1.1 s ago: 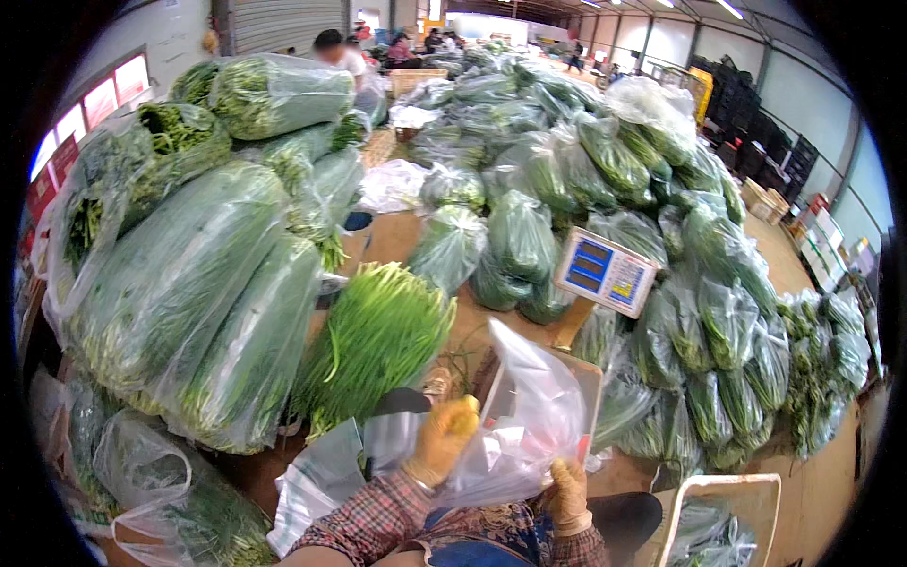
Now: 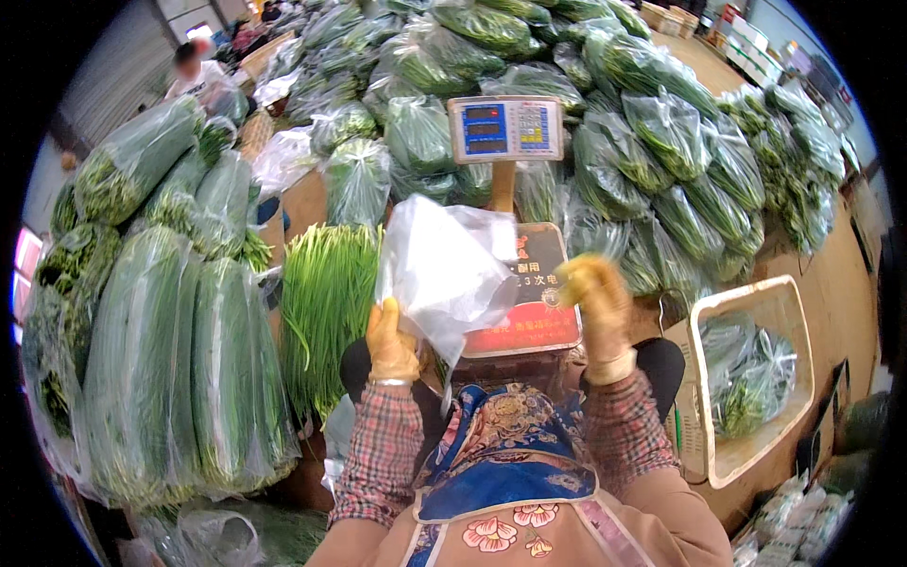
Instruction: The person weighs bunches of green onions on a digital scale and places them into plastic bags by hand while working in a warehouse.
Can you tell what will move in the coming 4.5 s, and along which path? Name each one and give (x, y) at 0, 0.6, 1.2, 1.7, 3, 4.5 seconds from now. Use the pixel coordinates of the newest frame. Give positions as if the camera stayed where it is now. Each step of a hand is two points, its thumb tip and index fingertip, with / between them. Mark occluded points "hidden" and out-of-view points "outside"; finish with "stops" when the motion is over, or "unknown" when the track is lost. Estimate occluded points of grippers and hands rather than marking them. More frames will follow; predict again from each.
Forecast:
clear plastic bag: (442, 276) (467, 297) (462, 356) (473, 333) (504, 330) (517, 320)
left hand: (392, 295)/(401, 284) (427, 335)/(426, 343) (394, 322)/(405, 322) (404, 324)/(404, 337) (458, 325)/(464, 325) (428, 312)/(449, 274)
right hand: (580, 274)/(571, 266) (547, 288)/(542, 286) (551, 389)/(545, 387) (584, 304)/(520, 310) (525, 330)/(522, 332) (612, 274)/(612, 262)

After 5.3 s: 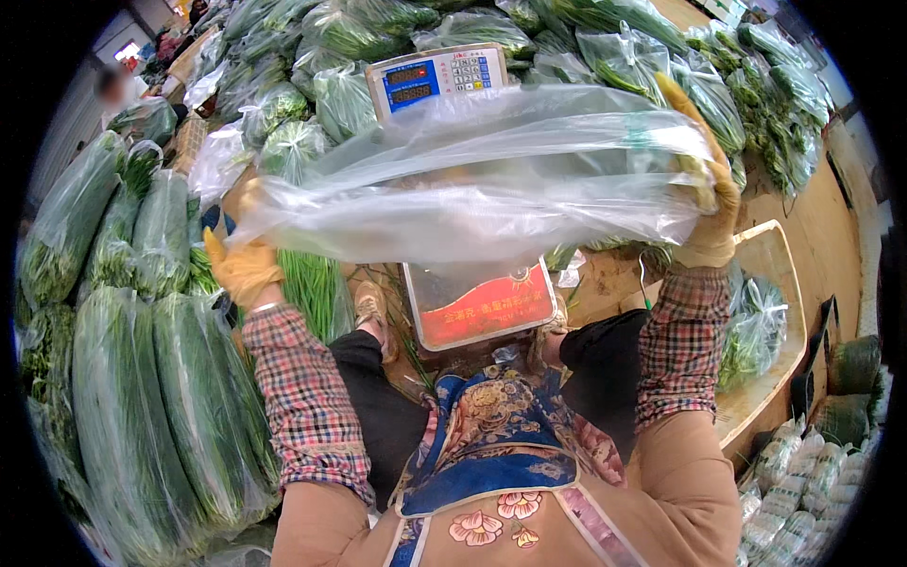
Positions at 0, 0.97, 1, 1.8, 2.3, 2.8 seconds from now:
clear plastic bag: (482, 177) (467, 281) stops
left hand: (214, 228)/(233, 194) (291, 384)/(269, 364) (290, 384)/(271, 364) (221, 327)/(217, 323) (230, 272)/(230, 283) (249, 296)/(249, 304)
right hand: (719, 167)/(687, 113) (603, 256)/(608, 229) (582, 251)/(585, 224) (351, 255)/(334, 245) (360, 232)/(347, 227) (355, 238)/(345, 236)

